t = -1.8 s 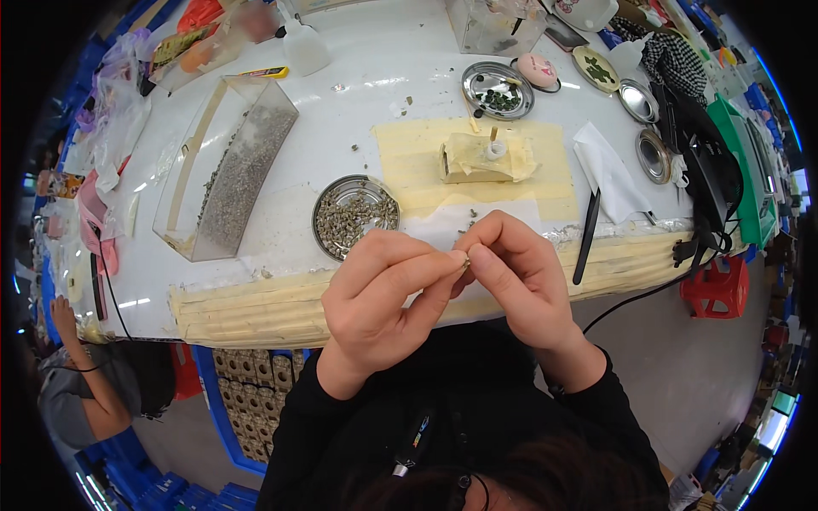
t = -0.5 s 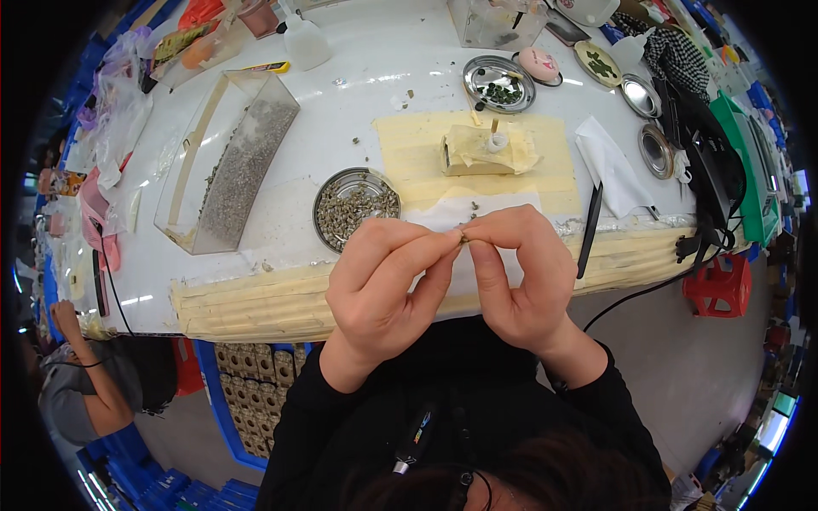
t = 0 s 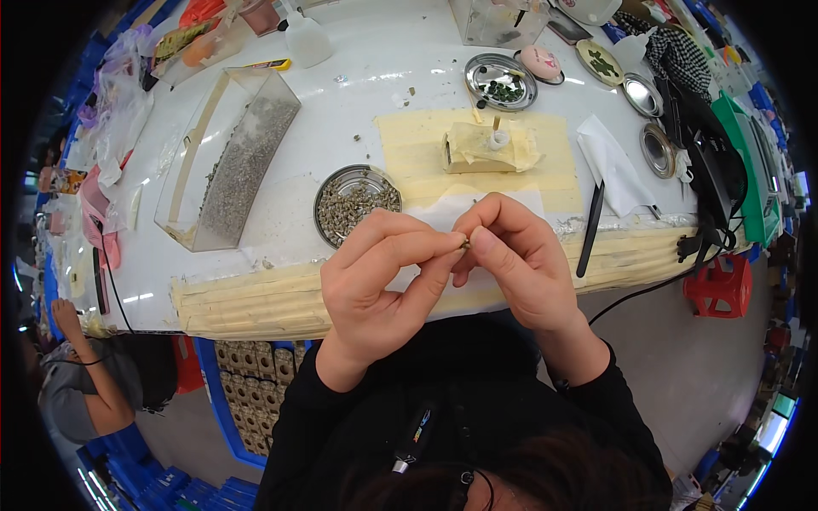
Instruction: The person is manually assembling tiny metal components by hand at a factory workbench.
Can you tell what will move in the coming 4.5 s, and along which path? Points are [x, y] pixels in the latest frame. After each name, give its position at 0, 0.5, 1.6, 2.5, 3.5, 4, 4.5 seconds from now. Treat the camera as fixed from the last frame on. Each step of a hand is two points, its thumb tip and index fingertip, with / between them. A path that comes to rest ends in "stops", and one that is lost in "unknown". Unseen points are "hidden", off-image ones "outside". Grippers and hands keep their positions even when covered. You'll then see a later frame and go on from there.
tiny metal component: [467, 245] [467, 248] [462, 237] [460, 239] [462, 244] [462, 245] [452, 236]
left hand: [448, 251]/[453, 235] [448, 252]/[454, 237] [443, 243]/[449, 230] [442, 248]/[449, 236] [444, 250]/[447, 239] [445, 250]/[447, 236] [430, 240]/[435, 230]
right hand: [476, 232]/[459, 241] [476, 234]/[459, 242] [469, 241]/[472, 234] [467, 235]/[472, 233] [472, 237]/[460, 240] [465, 240]/[460, 242] [531, 135]/[536, 117]

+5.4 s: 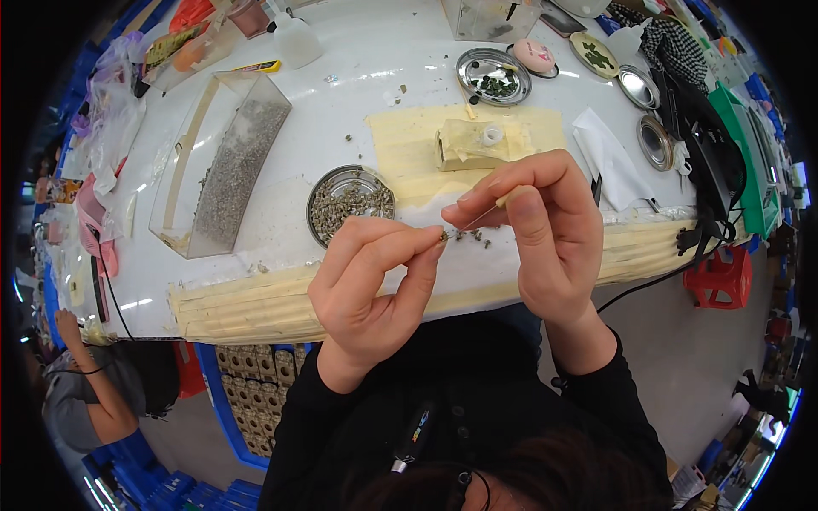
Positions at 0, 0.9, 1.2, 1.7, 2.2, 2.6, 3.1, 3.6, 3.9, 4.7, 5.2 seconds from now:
glue needle with tan handle: [502, 201] [500, 207] [500, 209] [529, 130] [484, 122] stops

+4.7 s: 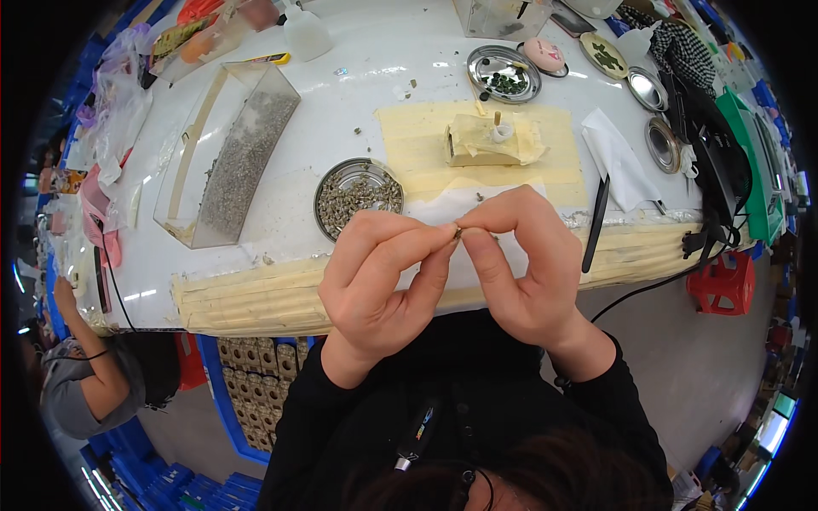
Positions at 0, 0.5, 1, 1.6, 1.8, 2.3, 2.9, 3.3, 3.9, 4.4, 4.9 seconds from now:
tiny metal component: [458, 233] [458, 236] [462, 254] [468, 227] [473, 235] [473, 233] [474, 231] [474, 230] [479, 241] [484, 256] [476, 243]
left hand: [441, 237]/[443, 225] [441, 240]/[439, 230] [446, 256]/[448, 240] [438, 236]/[453, 229] [452, 248]/[459, 232] [454, 250]/[465, 230] [467, 270]/[484, 268] [452, 243]/[463, 233] [457, 252]/[459, 236] [464, 264]/[467, 250] [452, 258]/[457, 238]
right hand: [462, 233]/[476, 232] [461, 239]/[469, 233] [473, 242]/[463, 252] [475, 225]/[481, 220] [472, 233]/[471, 230] [474, 229]/[473, 230] [476, 270]/[486, 255] [470, 231]/[484, 223] [473, 227]/[484, 226] [480, 245]/[485, 246] [474, 239]/[481, 227]

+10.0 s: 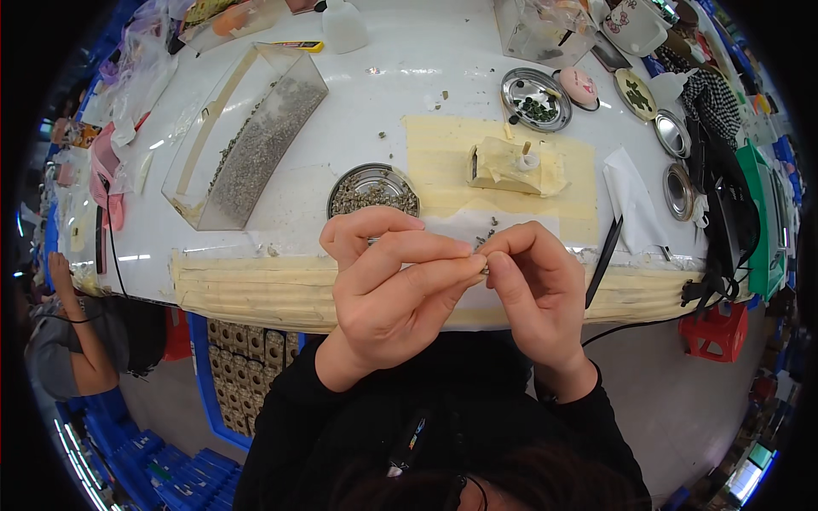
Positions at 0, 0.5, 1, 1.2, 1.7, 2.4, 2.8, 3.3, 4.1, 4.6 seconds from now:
left hand: [465, 277]/[471, 260] [446, 262]/[465, 249] [466, 270]/[468, 260] [457, 264]/[468, 252] [462, 264]/[471, 250] [464, 271]/[474, 260] [458, 259]/[467, 247] [464, 263]/[469, 251] [460, 258]/[459, 250] [469, 264]/[469, 254]
right hand: [488, 261]/[485, 260] [479, 256]/[493, 251] [486, 257]/[489, 256] [483, 260]/[494, 253] [487, 256]/[499, 249] [486, 256]/[493, 253] [488, 258]/[499, 254] [491, 253]/[497, 255] [489, 255]/[488, 252] [485, 261]/[480, 258]

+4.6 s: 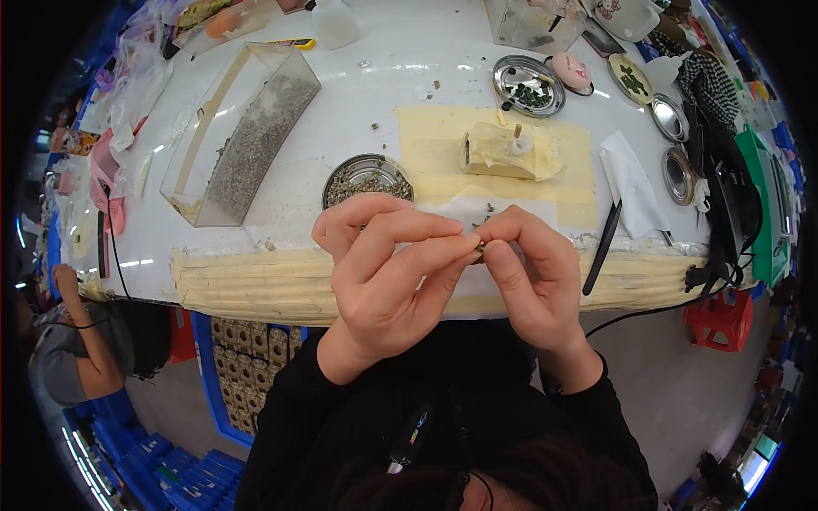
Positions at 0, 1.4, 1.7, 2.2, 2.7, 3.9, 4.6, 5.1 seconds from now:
tiny metal component: hidden hidden hidden hidden [450, 235] [476, 236] [485, 240] [474, 231]
left hand: [464, 251]/[463, 239] [444, 238]/[449, 231] [359, 202]/[356, 186] [386, 207]/[382, 197] [424, 223]/[436, 228] [454, 249]/[455, 233] [469, 248]/[471, 225] [461, 239]/[456, 227]
right hand: [480, 246]/[475, 244] [556, 221]/[544, 214] [549, 230]/[546, 239] [519, 242]/[528, 252] [500, 244]/[511, 233] [479, 237]/[483, 220] [490, 237]/[491, 230] [486, 236]/[490, 225]

